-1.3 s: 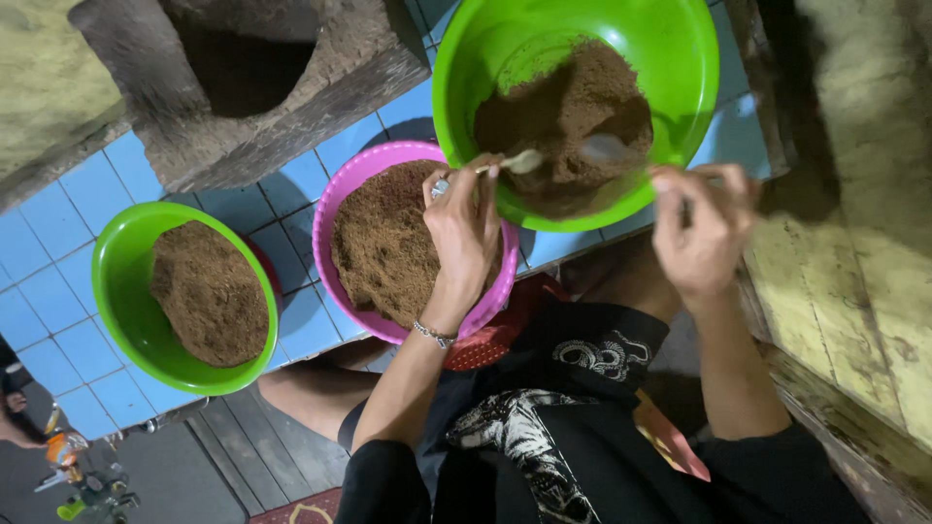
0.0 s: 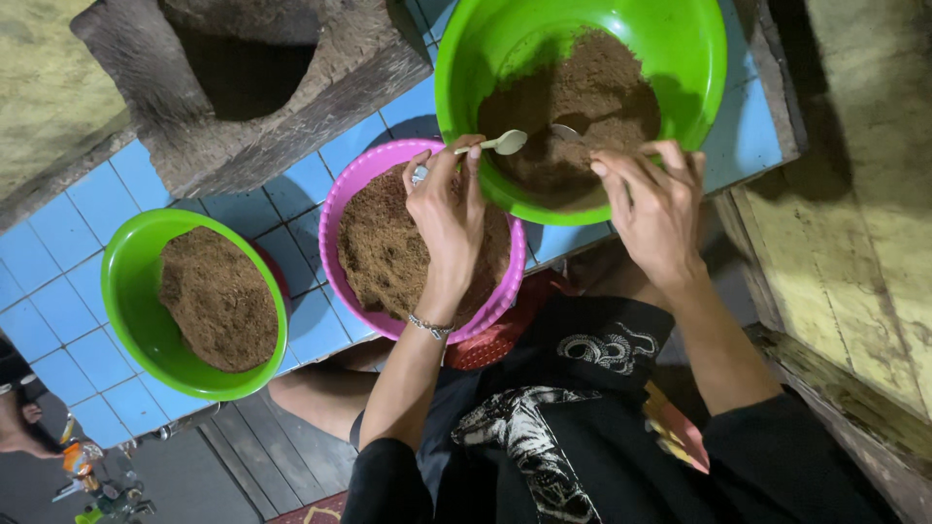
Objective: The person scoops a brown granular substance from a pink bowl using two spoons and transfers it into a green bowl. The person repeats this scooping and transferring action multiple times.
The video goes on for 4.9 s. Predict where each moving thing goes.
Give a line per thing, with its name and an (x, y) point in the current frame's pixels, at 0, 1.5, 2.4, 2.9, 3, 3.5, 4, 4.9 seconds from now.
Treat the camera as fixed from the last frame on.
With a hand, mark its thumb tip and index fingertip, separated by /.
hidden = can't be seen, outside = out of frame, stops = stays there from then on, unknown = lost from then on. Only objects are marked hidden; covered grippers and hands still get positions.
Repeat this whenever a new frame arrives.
white plastic spoon: (491, 144) (480, 142) (497, 143) (519, 156) (524, 154) (541, 136) (539, 142) (513, 137)
metal spoon: (590, 146) (568, 142) (565, 176) (614, 167) (621, 150) (601, 164) (620, 152) (585, 167)
left hand: (473, 154)/(476, 140) (465, 155)/(469, 142) (481, 156)/(492, 142) (497, 168)/(509, 160) (509, 164)/(519, 150) (526, 149)/(533, 142) (524, 158)/(534, 145) (500, 152)/(507, 148)
right hand: (602, 166)/(600, 160) (586, 170)/(582, 161) (583, 204)/(571, 201) (637, 182)/(626, 176) (652, 167)/(637, 163) (617, 192)/(618, 182) (625, 177)/(625, 170) (595, 196)/(592, 186)

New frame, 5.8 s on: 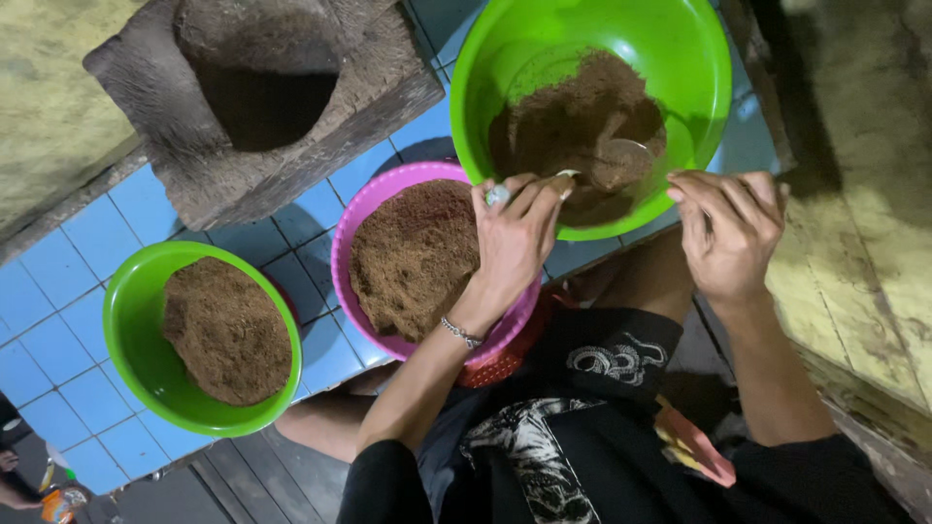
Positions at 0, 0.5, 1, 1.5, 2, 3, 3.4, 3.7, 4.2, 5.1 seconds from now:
white plastic spoon: (562, 176) (529, 140) (540, 160) (557, 178) (547, 168) (542, 175) (564, 186) (577, 173) (531, 160) (541, 147)
metal spoon: (654, 163) (622, 135) (603, 170) (634, 185) (638, 189) (607, 189) (648, 181) (662, 166) (611, 141) (658, 173)
left hand: (561, 194)/(566, 183) (515, 161)/(517, 167) (534, 180)/(542, 177) (541, 192)/(549, 192) (534, 178)/(540, 170) (530, 202)/(537, 199) (557, 206)/(561, 196) (564, 190)/(575, 179) (518, 177)/(528, 168) (535, 166)/(545, 148)
right hand: (679, 185)/(670, 177) (636, 157)/(633, 153) (626, 196)/(618, 187) (654, 199)/(650, 195) (655, 202)/(650, 202) (617, 213)/(610, 204) (666, 192)/(660, 190) (676, 176)/(672, 174) (622, 149)/(621, 144) (677, 194)/(670, 185)

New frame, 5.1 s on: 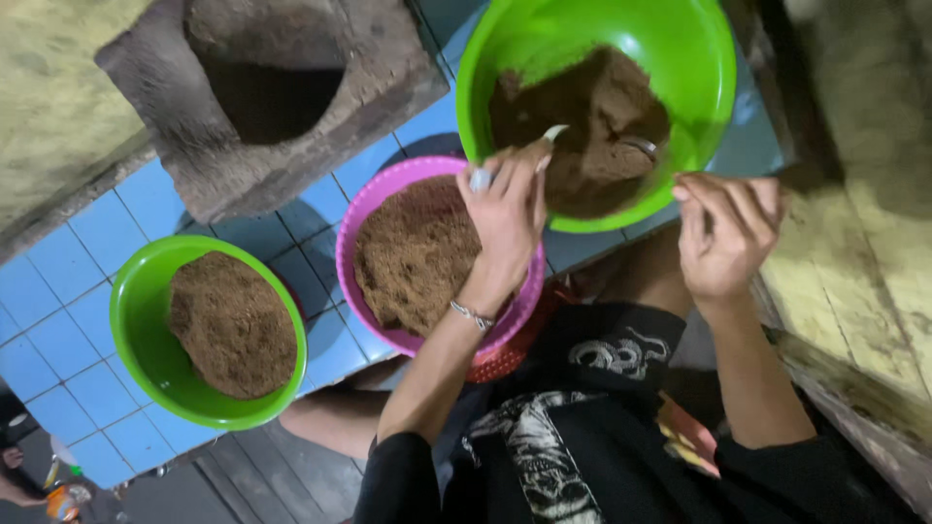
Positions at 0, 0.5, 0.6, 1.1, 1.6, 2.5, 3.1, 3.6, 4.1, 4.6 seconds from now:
white plastic spoon: (548, 138) (550, 168) (550, 162) (573, 164) (561, 159) (537, 160) (549, 185) (562, 182) (558, 183) (547, 179)
metal spoon: (664, 163) (623, 171) (615, 174) (653, 173) (676, 149) (612, 201) (641, 201) (658, 182) (679, 159) (637, 189)
left hand: (541, 157)/(551, 138) (543, 188)/(547, 184) (539, 190)/(547, 181) (566, 182)/(567, 184) (557, 174)/(553, 182) (531, 195)/(543, 181) (531, 212)/(551, 196) (550, 199)/(561, 190) (539, 202)/(550, 198) (526, 200)/(541, 191)
right hand: (683, 184)/(676, 176) (641, 194)/(637, 184) (623, 192)/(620, 187) (660, 191)/(660, 187) (684, 164)/(683, 156) (621, 229)/(613, 216) (656, 216)/(650, 213) (671, 194)/(667, 192) (698, 171)/(689, 163) (654, 207)/(654, 199)

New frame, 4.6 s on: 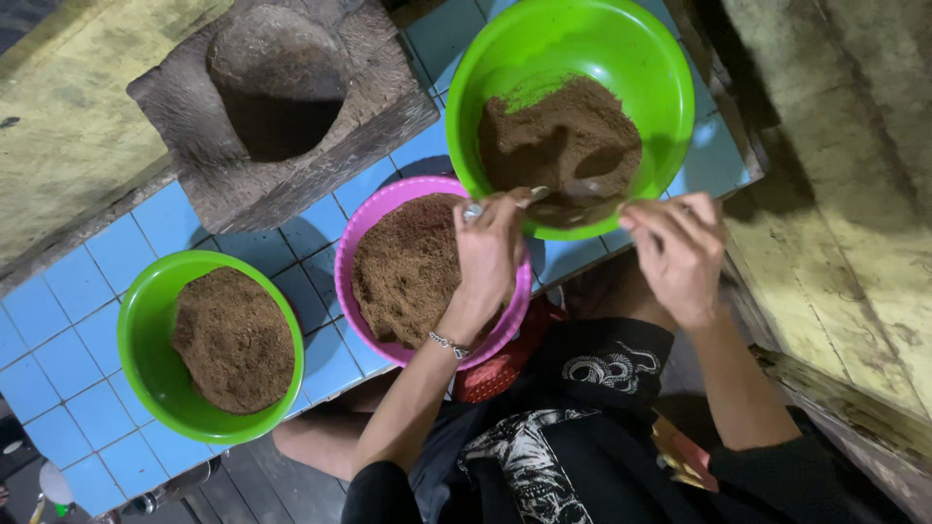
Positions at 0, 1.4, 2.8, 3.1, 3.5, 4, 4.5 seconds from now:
white plastic spoon: (532, 195) (529, 180) (358, 311) (350, 356) (371, 368) (382, 343) (371, 338)
metal spoon: (613, 201) (619, 142) (542, 261) (528, 295) (496, 312) (498, 302) (507, 285)
left hand: (513, 215)/(526, 207) (524, 196)/(530, 193) (326, 335)/(332, 322) (325, 370)/(331, 358) (357, 371)/(365, 362) (361, 352)/(368, 340) (345, 349)/(349, 338)
right hand: (629, 216)/(629, 210) (632, 148)/(627, 147) (578, 263)/(575, 254) (544, 282)/(542, 278) (516, 300)/(509, 293) (515, 293)/(511, 284) (531, 272)/(526, 264)

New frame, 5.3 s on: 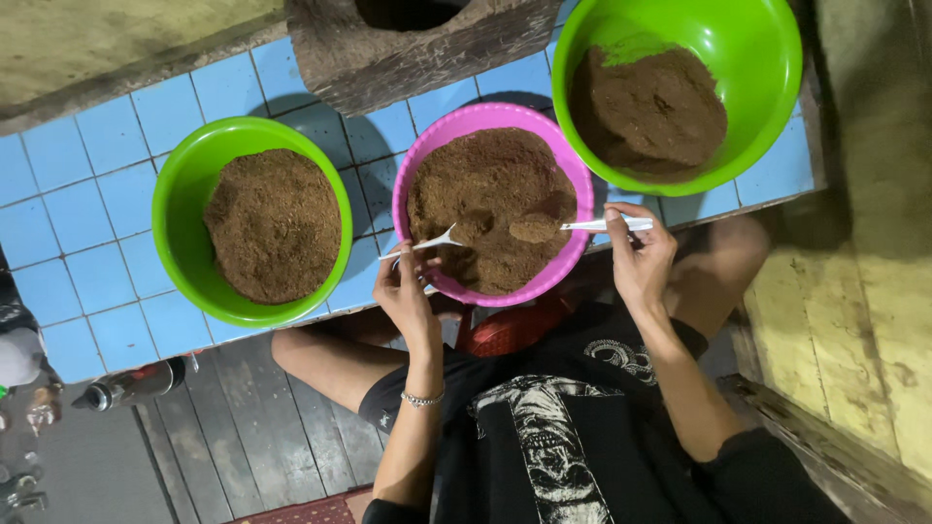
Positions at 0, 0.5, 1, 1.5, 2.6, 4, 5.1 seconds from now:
white plastic spoon: (434, 242) (476, 189) (622, 18) (615, 37) (441, 239) (450, 192) (596, 51)
metal spoon: (581, 226) (647, 188) (743, 19) (736, 57) (555, 222) (634, 180) (762, 81)
left hand: (407, 249)/(410, 243) (446, 195)/(449, 191) (604, 25)/(604, 9) (594, 52)/(594, 36) (423, 243)/(427, 235) (416, 200)/(423, 198) (571, 65)/(567, 51)
right hand: (611, 214)/(608, 207) (690, 177)/(686, 164) (761, 24)/(758, 14) (769, 74)/(767, 54) (588, 213)/(576, 210) (687, 167)/(675, 159) (807, 97)/(789, 90)

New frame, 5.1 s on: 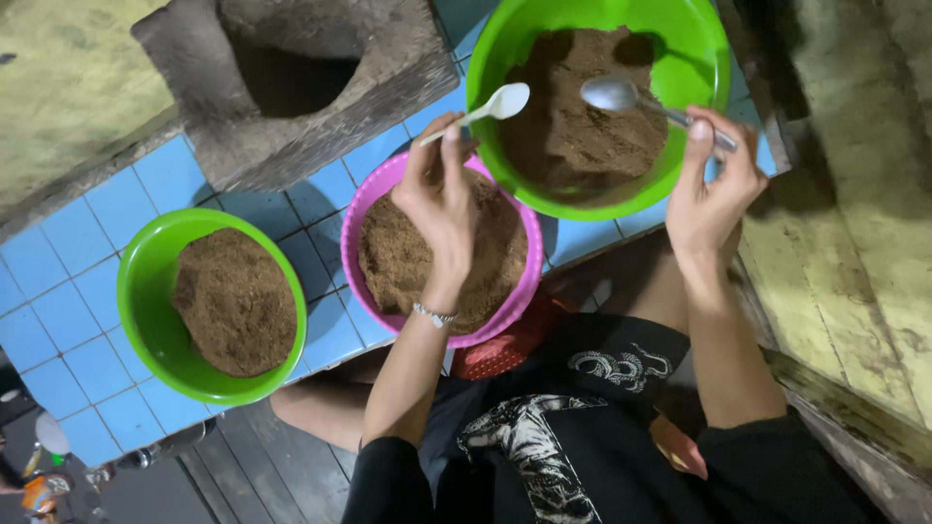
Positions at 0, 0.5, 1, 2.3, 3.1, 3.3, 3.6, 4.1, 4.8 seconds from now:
white plastic spoon: (478, 114) (359, 277) (392, 321) (381, 294) (523, 106) (507, 141) (442, 209) (352, 288) (365, 293)
metal spoon: (660, 111) (538, 237) (496, 278) (538, 254) (651, 105) (667, 135) (649, 181) (529, 249) (508, 245)
left hand: (454, 134)/(450, 117) (331, 293)/(332, 285) (377, 324)/(384, 317) (353, 306)/(363, 303) (521, 127)/(520, 106) (495, 158)/(493, 139) (412, 230)/(411, 216) (326, 301)/(332, 293) (338, 301)/(344, 293)
right hand: (704, 127)/(691, 114) (570, 236)/(559, 225) (512, 267)/(501, 261) (581, 236)/(574, 229) (667, 140)/(663, 119) (696, 156)/(686, 137) (700, 202)/(693, 185) (554, 248)/(547, 240) (546, 233)/(540, 225)

